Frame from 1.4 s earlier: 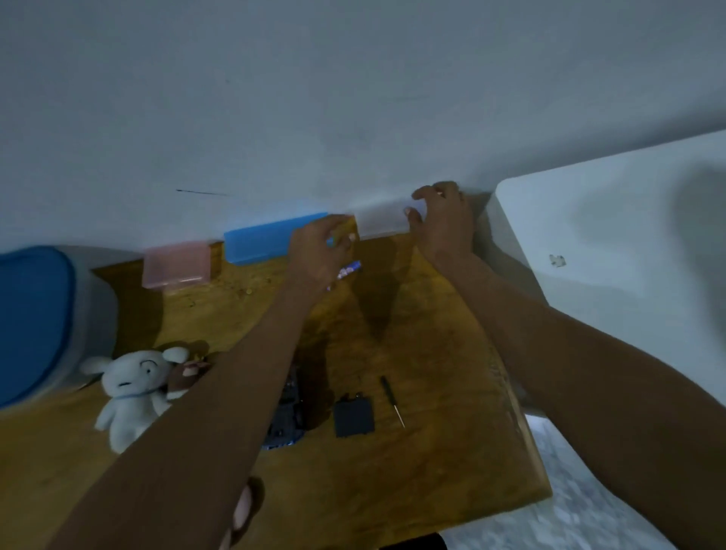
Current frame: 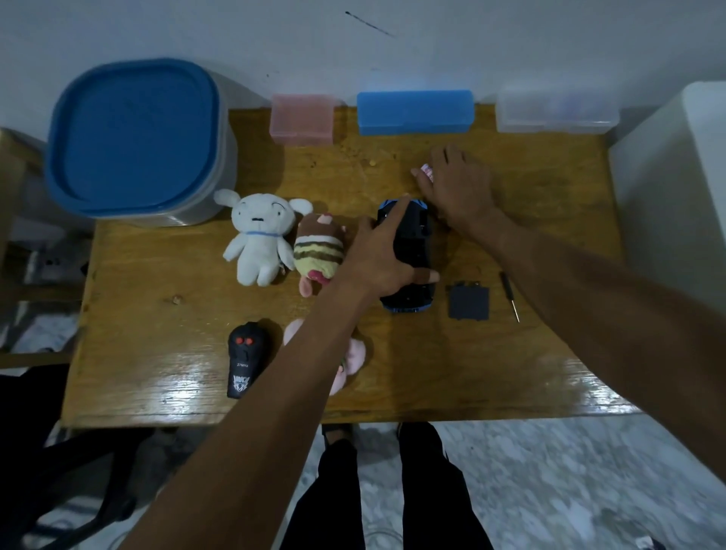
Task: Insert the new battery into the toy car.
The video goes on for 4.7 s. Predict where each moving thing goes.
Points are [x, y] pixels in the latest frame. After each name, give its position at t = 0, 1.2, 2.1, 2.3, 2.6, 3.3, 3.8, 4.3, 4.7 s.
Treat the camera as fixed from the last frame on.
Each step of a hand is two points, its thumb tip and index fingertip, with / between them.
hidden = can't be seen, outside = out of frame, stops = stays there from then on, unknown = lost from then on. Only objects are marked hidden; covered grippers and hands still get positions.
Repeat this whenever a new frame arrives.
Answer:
blue toy car: [406, 255] [412, 220] [408, 222] [410, 220] [412, 221] [420, 217] [430, 221] [436, 238] [424, 240]
blue and white battery: hidden [421, 191] [412, 203] [412, 200] [412, 202] [421, 200] [431, 203] [433, 221] [424, 222]
blue and white battery: hidden [442, 163] [439, 185] [450, 185] [449, 188] [457, 189] [514, 155] [497, 158] [440, 188]
blue and white battery: hidden [447, 158] [446, 181] [458, 181] [456, 182] [465, 186] [520, 151] [505, 150] [444, 173]
left hand: [436, 277]/[405, 193] [442, 257]/[393, 168] [435, 263]/[393, 174] [434, 261]/[392, 172] [431, 263]/[394, 173] [437, 259]/[411, 162] [448, 260]/[417, 164] [455, 281]/[434, 184] [437, 285]/[427, 189]
right hand: [418, 167]/[439, 161] [418, 162]/[441, 176] [417, 205]/[425, 183] [422, 201]/[434, 187] [423, 201]/[434, 192] [434, 201]/[438, 192] [492, 165]/[492, 179] [467, 198]/[479, 170] [427, 225]/[429, 199]

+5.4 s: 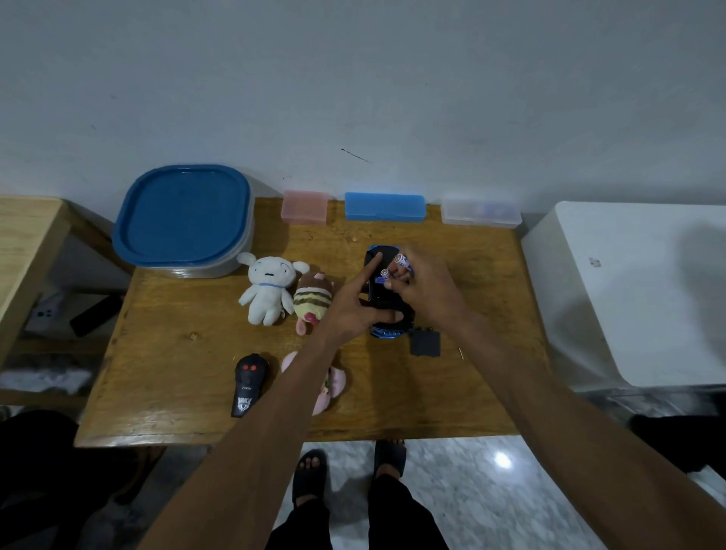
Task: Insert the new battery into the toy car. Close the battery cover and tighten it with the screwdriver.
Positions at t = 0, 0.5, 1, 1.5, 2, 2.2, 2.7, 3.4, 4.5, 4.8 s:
blue toy car: [387, 291] [391, 291] [394, 291] [385, 274] [382, 271] [381, 271] [389, 267] [398, 281] stops
blue and white battery: [380, 280] [386, 281] [396, 281] [383, 263] [383, 262] [383, 261] [390, 256] [398, 272] hidden hidden
blue and white battery: [387, 273] [391, 290] [396, 290] [382, 272] [381, 271] [384, 271] [391, 266] [398, 281] hidden hidden
blue and white battery: [403, 262] [396, 275] [405, 259] [396, 265] [387, 276] [384, 280] [391, 275] [398, 289] hidden hidden
black battery cover: [425, 342] [425, 342] [425, 342] [425, 342] [425, 342] [425, 342] [425, 342] [426, 336] [392, 276] [395, 279]
left hand: [401, 319]/[383, 257] [400, 322]/[387, 258] [403, 321]/[389, 258] [393, 303]/[378, 240] [392, 302]/[373, 239] [391, 302]/[373, 239] [397, 298]/[380, 233] [403, 312]/[389, 249] [388, 313]/[384, 246] [391, 315]/[388, 248]
right hand: [386, 281]/[394, 269] [394, 289]/[400, 284] [401, 260]/[404, 274] [400, 265]/[406, 251] [400, 272]/[402, 267] [398, 277]/[399, 274] [416, 262]/[417, 267] [419, 341]/[429, 330] [405, 262]/[403, 257] [406, 265]/[405, 259]

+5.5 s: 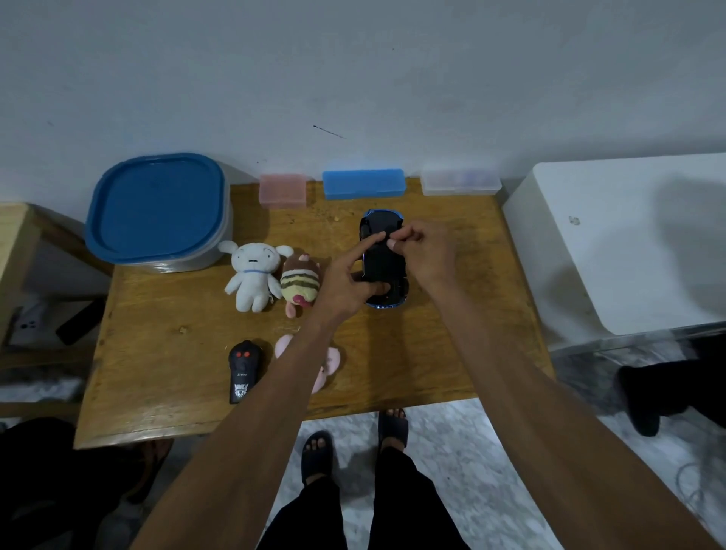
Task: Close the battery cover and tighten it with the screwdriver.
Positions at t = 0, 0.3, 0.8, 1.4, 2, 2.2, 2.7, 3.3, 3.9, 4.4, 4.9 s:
blue toy car: [383, 259] [385, 262] [393, 276] [389, 268] [387, 265] [386, 264] [389, 267] [395, 268] [400, 269] stops
black battery cover: [385, 260] [387, 262] [397, 276] [392, 269] [389, 266] [388, 265] [392, 268] [396, 269] [402, 270] stops
small black screwdriver: [444, 303] [444, 301] [444, 299] [433, 238] [413, 233] [412, 232] [410, 230] [417, 228] [421, 230] stops
left hand: [386, 290]/[382, 236] [389, 291]/[384, 241] [397, 305]/[394, 259] [395, 297]/[387, 251] [390, 294]/[383, 247] [390, 293]/[383, 247] [395, 294]/[386, 249] [400, 298]/[394, 249] stops
right hand: [390, 240]/[391, 238] [427, 241]/[430, 242] [439, 303]/[444, 300] [429, 239]/[432, 235] [412, 232]/[417, 228] [411, 230]/[416, 225] [404, 230]/[417, 215] [412, 220]/[424, 212] [417, 222]/[425, 221] stops

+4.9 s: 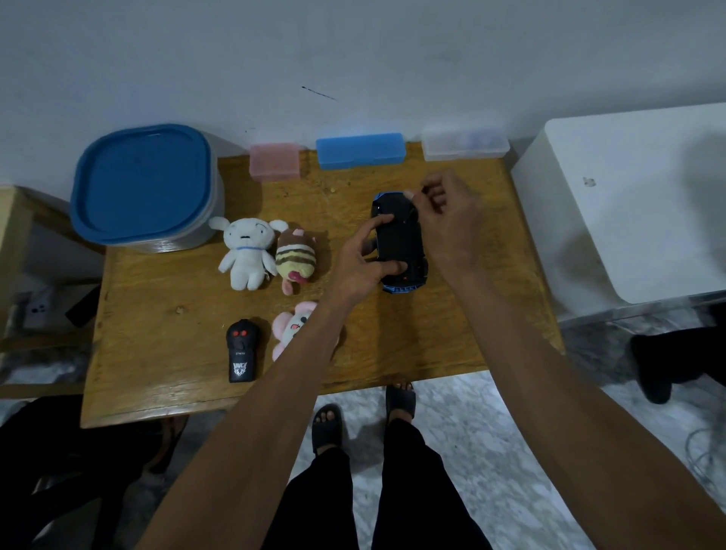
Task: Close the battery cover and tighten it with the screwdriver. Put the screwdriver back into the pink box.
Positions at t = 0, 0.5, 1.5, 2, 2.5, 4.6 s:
blue toy car: [399, 242] [401, 244] [402, 246] [414, 241] [414, 244] [387, 242]
black battery cover: [399, 243] [401, 245] [404, 246] [417, 241] hidden hidden
small black screwdriver: [419, 197] [422, 199] [450, 195] [475, 192] [480, 194] [283, 154]
left hand: [403, 271]/[392, 222] [406, 274]/[395, 223] [403, 253]/[401, 206] [420, 250]/[400, 188] [423, 236]/[410, 194] [257, 166]/[261, 161]
right hand: [411, 188]/[424, 184] [412, 194]/[429, 182] [440, 182]/[459, 182] [473, 178]/[487, 180] [480, 179]/[493, 183] [288, 162]/[280, 148]

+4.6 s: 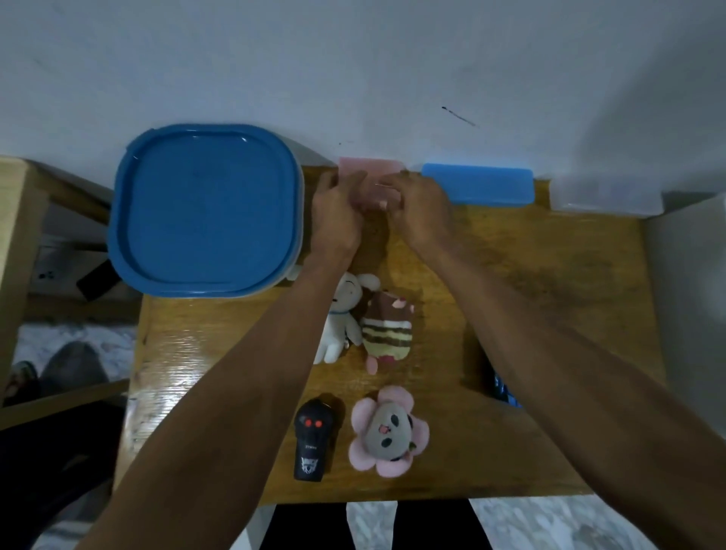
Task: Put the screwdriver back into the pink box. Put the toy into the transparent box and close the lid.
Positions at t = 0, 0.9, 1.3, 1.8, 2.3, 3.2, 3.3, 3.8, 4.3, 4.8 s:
small black screwdriver: [387, 187] [375, 189] [362, 186] [375, 185] hidden hidden hidden hidden hidden hidden
blue container lid: [205, 211] [205, 211] [205, 211] [205, 211] [205, 211] [211, 213] [211, 213] [186, 206] [182, 387] [211, 400]
left hand: [348, 193]/[351, 184] [343, 202]/[334, 142] [342, 201]/[332, 141] [349, 195]/[328, 147] [346, 200]/[354, 186] [178, 223]/[123, 185] [183, 228]/[135, 196] [160, 226]/[96, 181] [165, 423]/[96, 376] [195, 417]/[140, 380]
right hand: [390, 196]/[381, 175] [380, 189]/[376, 180] [373, 183]/[368, 182] [395, 171]/[394, 160] [383, 199]/[384, 185] [253, 214]/[278, 172] [260, 218]/[280, 175] [238, 220]/[281, 153] [240, 397]/[272, 324] [257, 413]/[279, 357]

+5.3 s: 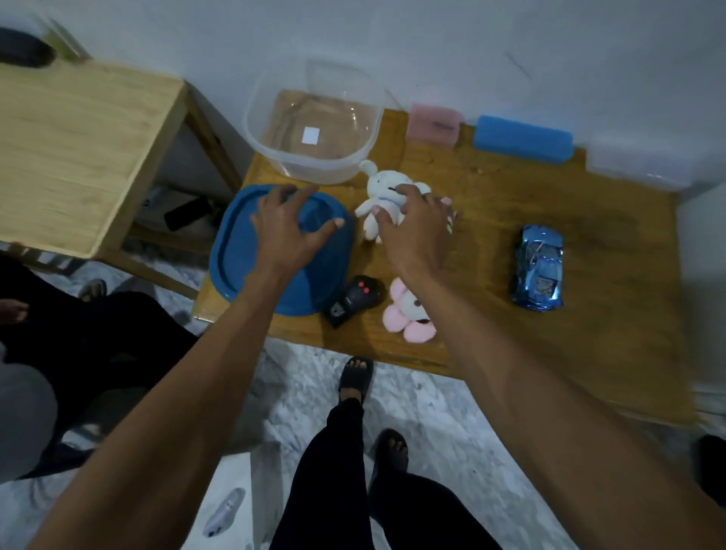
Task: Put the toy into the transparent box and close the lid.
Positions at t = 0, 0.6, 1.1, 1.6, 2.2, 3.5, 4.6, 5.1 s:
white dog plush: [386, 201] [394, 200] [343, 71] [301, 111] [305, 108] stops
striped brown cake plush: [447, 214] [434, 219] [393, 84] [333, 117] [336, 118] [342, 108] stops
pink flower plush: [412, 308] [412, 308] [412, 308] [412, 308] [412, 308] [420, 298] [337, 110] [334, 134]
black remote control: [353, 301] [353, 301] [353, 301] [353, 301] [353, 301] [365, 284] [297, 126] [294, 143]
left hand: [341, 218]/[315, 190] [400, 224]/[394, 178] [352, 96]/[334, 33] [293, 123]/[300, 86] [300, 110]/[297, 79] [376, 305]/[369, 262] [306, 135]/[304, 99] [302, 141]/[305, 121]
right hand: [376, 203]/[397, 188] [424, 227]/[446, 192] [382, 97]/[417, 45] [329, 115]/[333, 83] [341, 75]/[357, 55] [397, 307]/[434, 269] [333, 118]/[345, 79] [336, 132]/[320, 103]

